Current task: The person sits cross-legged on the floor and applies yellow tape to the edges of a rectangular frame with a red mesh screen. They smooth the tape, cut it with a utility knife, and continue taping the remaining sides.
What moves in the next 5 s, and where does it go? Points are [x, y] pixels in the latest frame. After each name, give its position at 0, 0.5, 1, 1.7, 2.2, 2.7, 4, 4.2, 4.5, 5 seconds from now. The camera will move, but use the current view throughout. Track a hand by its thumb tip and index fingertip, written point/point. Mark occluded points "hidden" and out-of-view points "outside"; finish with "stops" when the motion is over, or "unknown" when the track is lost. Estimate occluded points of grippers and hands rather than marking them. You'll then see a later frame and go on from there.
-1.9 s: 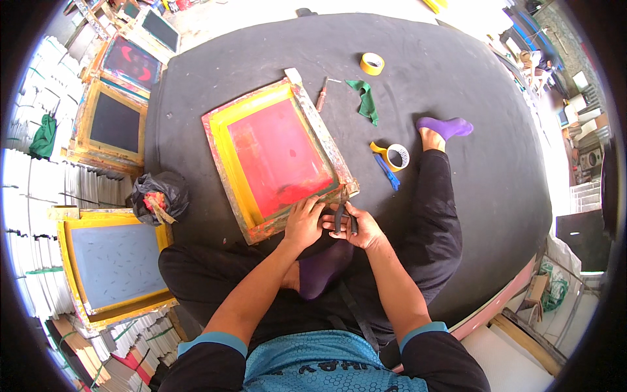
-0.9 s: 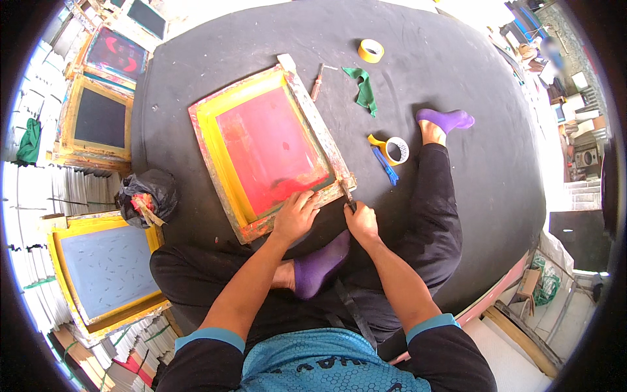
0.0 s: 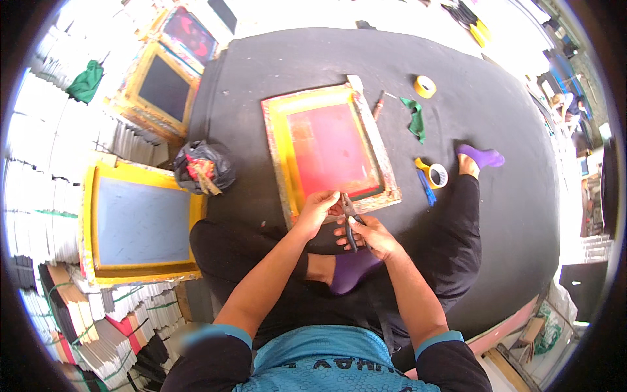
black-handled pliers: [350, 220] [318, 239] [358, 224] [390, 217] [389, 217] [389, 209] [209, 179] [208, 181] [207, 184] [270, 184]
left hand: [335, 191]/[344, 197] [297, 198]/[297, 200] [338, 203]/[339, 199] [337, 200]/[334, 196] [338, 196]/[333, 193] [337, 193]/[332, 190] [198, 159]/[199, 158] [201, 160]/[206, 161] [202, 160]/[201, 165] [194, 152]/[192, 157]
right hand: [351, 218]/[340, 221] [316, 233]/[310, 232] [358, 224]/[350, 224] [397, 210]/[381, 213] [392, 209]/[380, 214] [382, 211]/[381, 219] [209, 181]/[212, 185] [205, 180]/[209, 184] [208, 188]/[213, 190] [272, 184]/[275, 180]

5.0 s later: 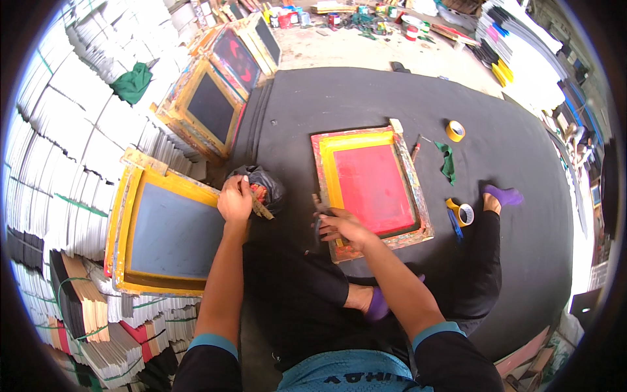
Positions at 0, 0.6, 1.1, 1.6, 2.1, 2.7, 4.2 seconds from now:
black-handled pliers: [320, 216] [437, 203] stops
left hand: [246, 177]/[243, 181] [325, 193]/[321, 187] [314, 152]/[312, 148] [318, 150]/[316, 148] stops
right hand: [321, 216]/[321, 212] [432, 207]/[439, 207] [372, 180]/[376, 176] [327, 158]/[330, 156] [326, 155]/[327, 153] [325, 158]/[328, 154] [326, 152]/[332, 148]

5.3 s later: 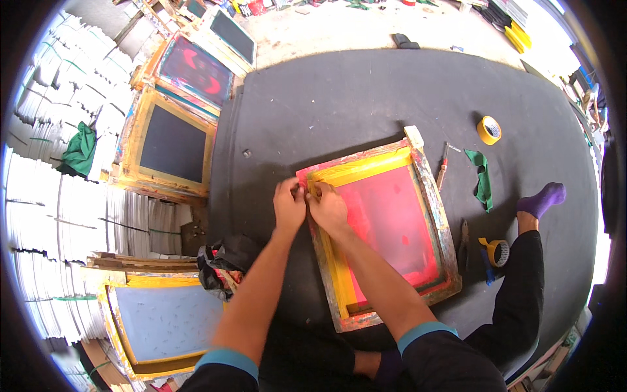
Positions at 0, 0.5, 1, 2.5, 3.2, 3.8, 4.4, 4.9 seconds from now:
wooden frame with red mesh screen: [379, 231] [380, 233] [383, 235] [389, 236] [392, 250] stops
yellow tape roll with loose end: [498, 253] [498, 253] [498, 253] [481, 249] [416, 313] [416, 318] [468, 303] [462, 295]
left hand: [302, 189]/[300, 181] [329, 250]/[310, 231] [339, 281]/[319, 266] [355, 263]/[337, 238] [406, 295]/[404, 291] [372, 305]/[371, 302] [308, 283]/[307, 284] [324, 291]/[319, 287]
right hand: [313, 191]/[318, 185] [315, 202]/[330, 176] [349, 297]/[351, 287] [486, 243]/[482, 242] [414, 306]/[416, 290] [410, 325]/[413, 311] [455, 308]/[462, 288] [452, 304]/[461, 286]

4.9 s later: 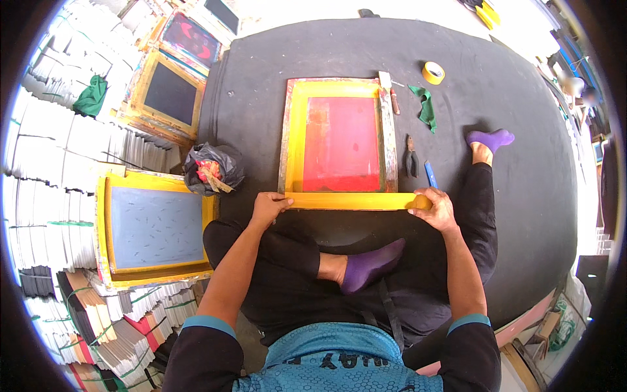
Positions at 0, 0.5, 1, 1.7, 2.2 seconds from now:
right hand: [412, 212]/[419, 194] [412, 210]/[413, 198] [411, 212]/[412, 202] [413, 211]/[414, 200] [394, 217]/[401, 189]

